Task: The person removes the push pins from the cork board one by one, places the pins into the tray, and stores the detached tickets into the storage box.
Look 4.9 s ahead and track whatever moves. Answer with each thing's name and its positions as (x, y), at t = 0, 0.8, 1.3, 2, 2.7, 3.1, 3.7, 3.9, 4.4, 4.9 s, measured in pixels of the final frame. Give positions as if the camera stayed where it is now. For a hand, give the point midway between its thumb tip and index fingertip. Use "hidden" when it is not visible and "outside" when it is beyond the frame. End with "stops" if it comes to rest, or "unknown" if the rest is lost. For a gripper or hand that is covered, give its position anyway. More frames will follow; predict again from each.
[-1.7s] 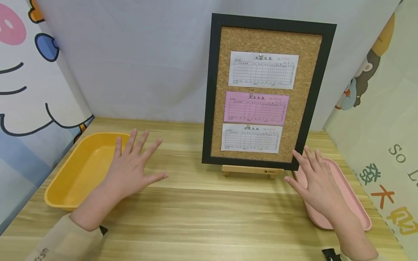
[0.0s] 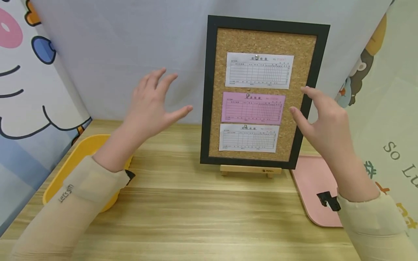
left hand: (183, 94) (212, 81) (220, 74) (222, 71) (224, 77) stops
right hand: (289, 101) (270, 72) (261, 63) (255, 59) stops

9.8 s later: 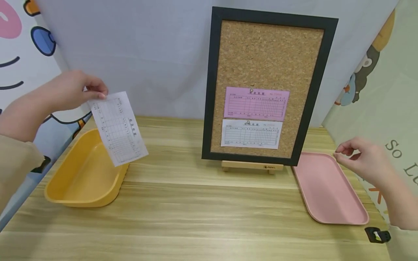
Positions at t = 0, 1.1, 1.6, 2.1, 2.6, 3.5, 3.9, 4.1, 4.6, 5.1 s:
white paper ticket: (118, 128) (97, 156) (100, 163) (105, 168) (104, 171) stops
small metal push pin: (335, 152) (321, 169) (320, 174) (318, 176) (320, 177) stops
left hand: (111, 100) (100, 131) (106, 138) (110, 143) (110, 145) (121, 128) (131, 120) (137, 119) (156, 121) (175, 120)
right hand: (327, 154) (313, 168) (312, 173) (310, 176) (312, 176) (316, 163) (318, 152) (318, 146) (311, 133) (295, 124)

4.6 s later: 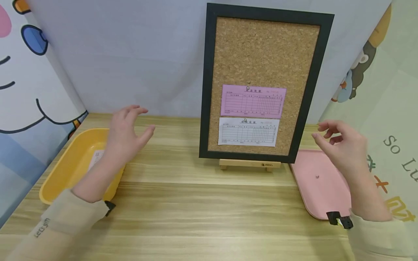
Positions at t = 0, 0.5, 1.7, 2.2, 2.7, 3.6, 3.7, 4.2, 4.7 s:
pink paper ticket: (253, 102) (253, 102) (253, 102) (253, 102) (253, 102) (246, 103) stops
left hand: (152, 120) (171, 119) (212, 117) (216, 116) (219, 115) (220, 112) unknown
right hand: (308, 130) (292, 122) (254, 101) (247, 94) (246, 91) stops

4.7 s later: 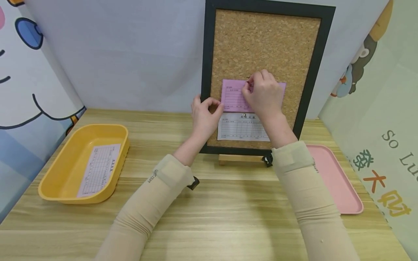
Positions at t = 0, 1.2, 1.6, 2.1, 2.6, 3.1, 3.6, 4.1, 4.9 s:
pink paper ticket: (244, 98) hidden (244, 98) (245, 98) (245, 97) (245, 97) (248, 96) (240, 92) (225, 89)
small metal push pin: (248, 82) (247, 83) (247, 83) (247, 82) (248, 82) (249, 82) (253, 83) (261, 84) (286, 87)
right hand: (246, 85) (246, 85) (245, 86) (244, 86) (244, 86) (246, 86) (250, 86) (259, 87) (283, 89)

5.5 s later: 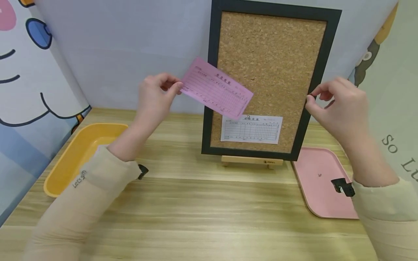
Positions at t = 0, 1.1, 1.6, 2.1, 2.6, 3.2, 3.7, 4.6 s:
pink paper ticket: (216, 89) (161, 99) (137, 114) (120, 127) (109, 142) (99, 158) (100, 166) (105, 168)
small metal push pin: (309, 95) (338, 120) (337, 131) (336, 141) (330, 151) (322, 160) (319, 165) (314, 171)
left hand: (181, 87) (130, 81) (113, 89) (104, 101) (100, 116) (96, 130) (100, 139) (106, 144)
right hand: (306, 97) (330, 124) (329, 133) (327, 143) (321, 152) (313, 160) (311, 165) (307, 170)

